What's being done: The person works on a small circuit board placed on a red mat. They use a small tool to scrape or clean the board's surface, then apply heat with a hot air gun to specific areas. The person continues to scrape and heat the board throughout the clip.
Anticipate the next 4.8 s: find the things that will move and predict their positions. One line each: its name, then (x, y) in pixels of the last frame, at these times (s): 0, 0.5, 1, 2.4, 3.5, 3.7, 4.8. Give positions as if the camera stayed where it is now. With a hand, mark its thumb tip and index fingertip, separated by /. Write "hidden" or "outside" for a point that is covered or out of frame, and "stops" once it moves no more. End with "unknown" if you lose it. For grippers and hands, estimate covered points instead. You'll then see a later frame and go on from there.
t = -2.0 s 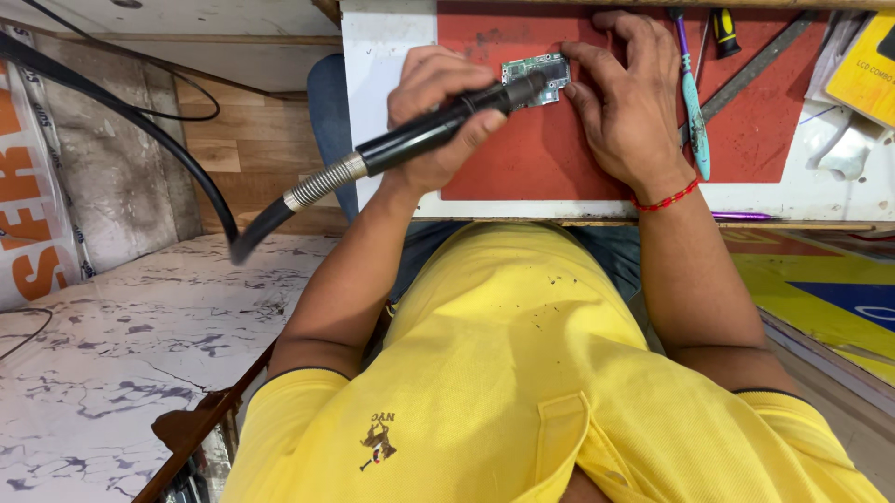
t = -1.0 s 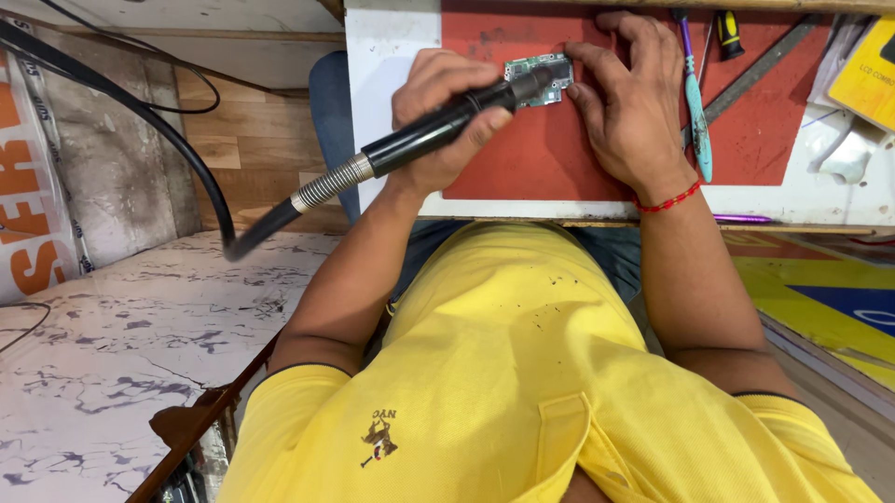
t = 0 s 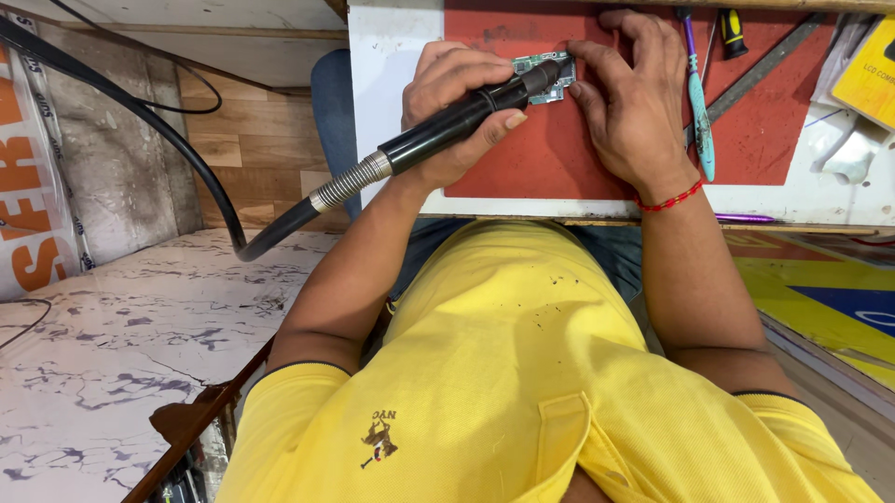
black hot air gun: (439, 130) (424, 137) (426, 135) (424, 144) (421, 132) (421, 129) (408, 135)
left hand: (524, 123)/(507, 76) (506, 114)/(493, 86) (506, 112)/(492, 78) (503, 126)/(491, 97) (503, 115)/(485, 74) (505, 117)/(488, 78) (485, 102)/(468, 70)
right hand: (578, 93)/(576, 55) (591, 82)/(592, 42) (591, 82)/(592, 42) (588, 88)/(591, 48) (578, 97)/(578, 60) (579, 97)/(579, 60) (593, 92)/(593, 52)

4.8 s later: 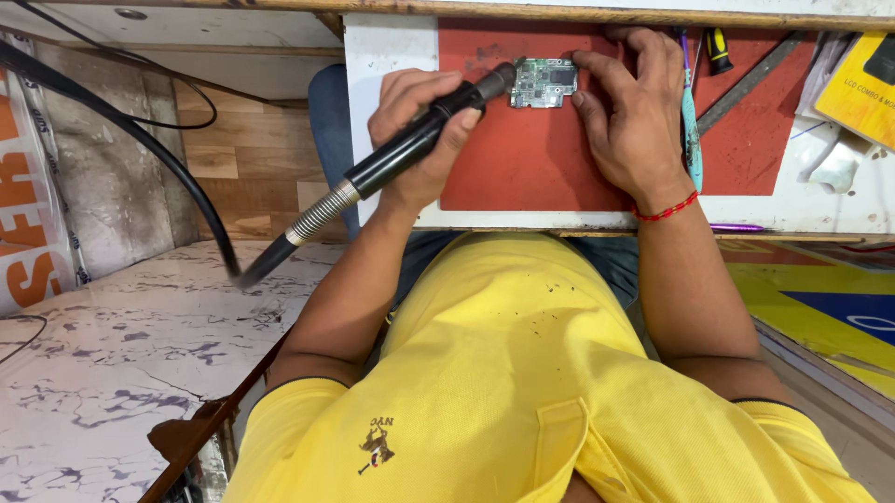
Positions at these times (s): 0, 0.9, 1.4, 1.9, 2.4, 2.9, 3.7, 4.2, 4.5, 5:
black hot air gun: (403, 148) (420, 155) (407, 149) (411, 146) (407, 147) (406, 151) (428, 162) (440, 159) (425, 151) (418, 151)
left hand: (477, 114)/(460, 83) (499, 132)/(479, 95) (485, 112)/(460, 79) (488, 113)/(467, 77) (485, 115)/(468, 83) (490, 127)/(470, 93) (506, 160)/(493, 118) (518, 154)/(498, 111) (501, 131)/(485, 92) (494, 127)/(474, 91)
right hand: (583, 102)/(582, 63) (565, 106)/(566, 71) (573, 99)/(575, 64) (568, 104)/(569, 69) (574, 98)/(574, 57) (574, 94)/(581, 58) (575, 95)/(579, 56) (570, 98)/(573, 62) (571, 103)/(570, 67) (563, 102)/(564, 64)

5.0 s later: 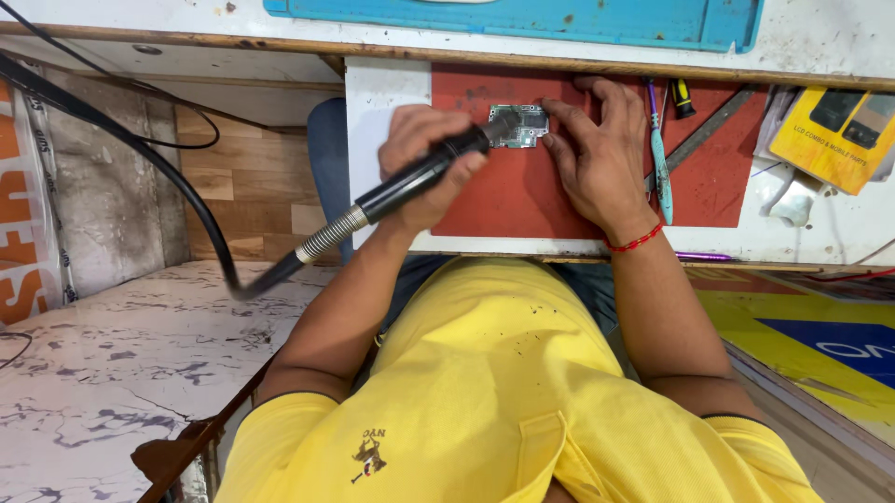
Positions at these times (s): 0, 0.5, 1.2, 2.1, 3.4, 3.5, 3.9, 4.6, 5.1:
black hot air gun: (411, 180) (407, 174) (404, 176) (392, 187) (410, 194) (415, 194) (412, 195) (416, 191) (408, 191)
left hand: (481, 161)/(463, 127) (477, 149)/(464, 118) (474, 148)/(457, 118) (459, 166)/(439, 128) (481, 175)/(464, 147) (487, 184)/(474, 151) (487, 186)/(473, 152) (488, 184)/(470, 142) (482, 173)/(464, 139)
right hand: (545, 139)/(546, 105) (547, 139)/(548, 104) (561, 134)/(563, 104) (556, 138)/(557, 105) (550, 143)/(549, 112) (549, 143)/(548, 112) (549, 143)/(548, 113) (545, 148)/(544, 117) (557, 137)/(558, 106)

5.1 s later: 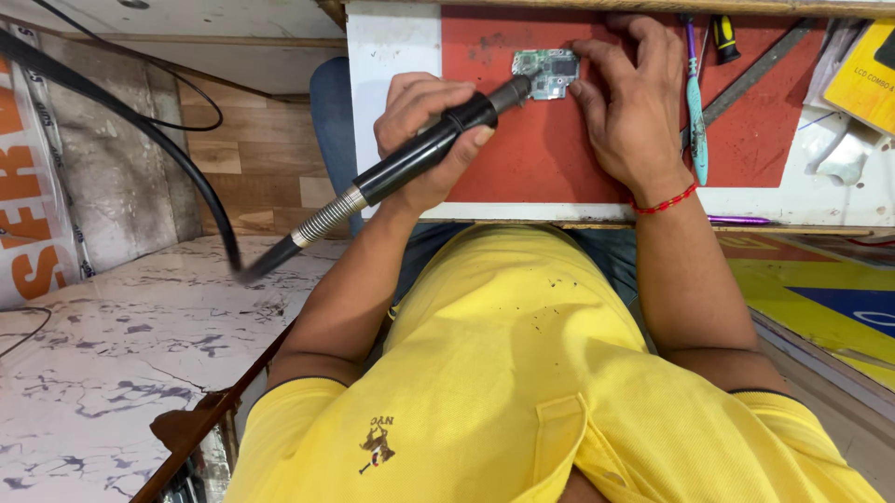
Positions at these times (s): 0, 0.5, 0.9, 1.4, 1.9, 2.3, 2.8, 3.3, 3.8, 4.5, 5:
black hot air gun: (414, 156) (423, 159) (408, 147) (416, 144) (432, 146) (416, 150) (409, 159) (411, 164) (417, 172) (419, 170) (423, 161)
left hand: (494, 134)/(474, 96) (505, 144)/(486, 102) (490, 123)/(470, 86) (495, 125)/(473, 83) (510, 132)/(485, 86) (496, 129)/(476, 94) (488, 139)/(474, 116) (487, 149)/(472, 113) (493, 163)/(475, 115) (499, 161)/(474, 117) (492, 143)/(469, 103)
right hand: (577, 92)/(579, 56) (582, 92)/(582, 55) (576, 93)/(578, 57) (573, 97)/(571, 63) (568, 101)/(567, 62) (571, 99)/(572, 63) (559, 115)/(564, 57) (557, 107)/(569, 56) (570, 104)/(566, 60) (573, 95)/(573, 56) (566, 91)/(567, 45)

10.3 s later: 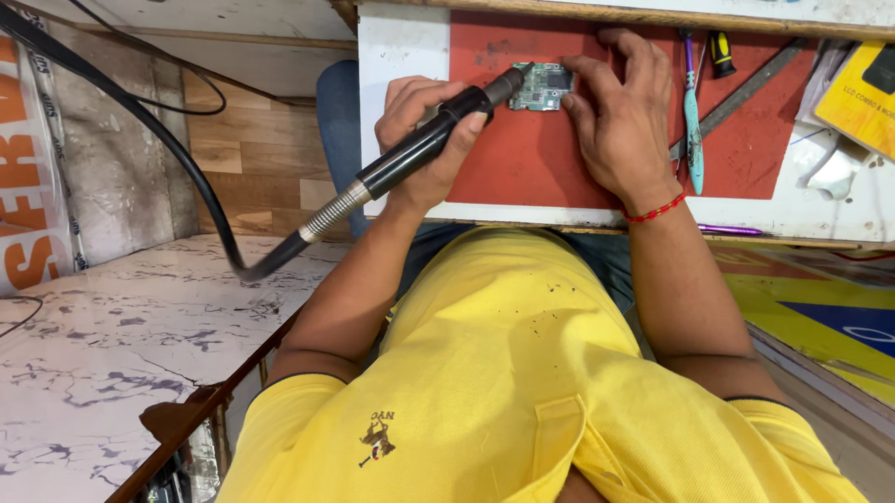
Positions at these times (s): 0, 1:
black hot air gun: (414, 151) (458, 131)
left hand: (490, 128)/(473, 104) (395, 135)/(413, 122)
right hand: (571, 105)/(571, 68) (538, 130)/(543, 73)

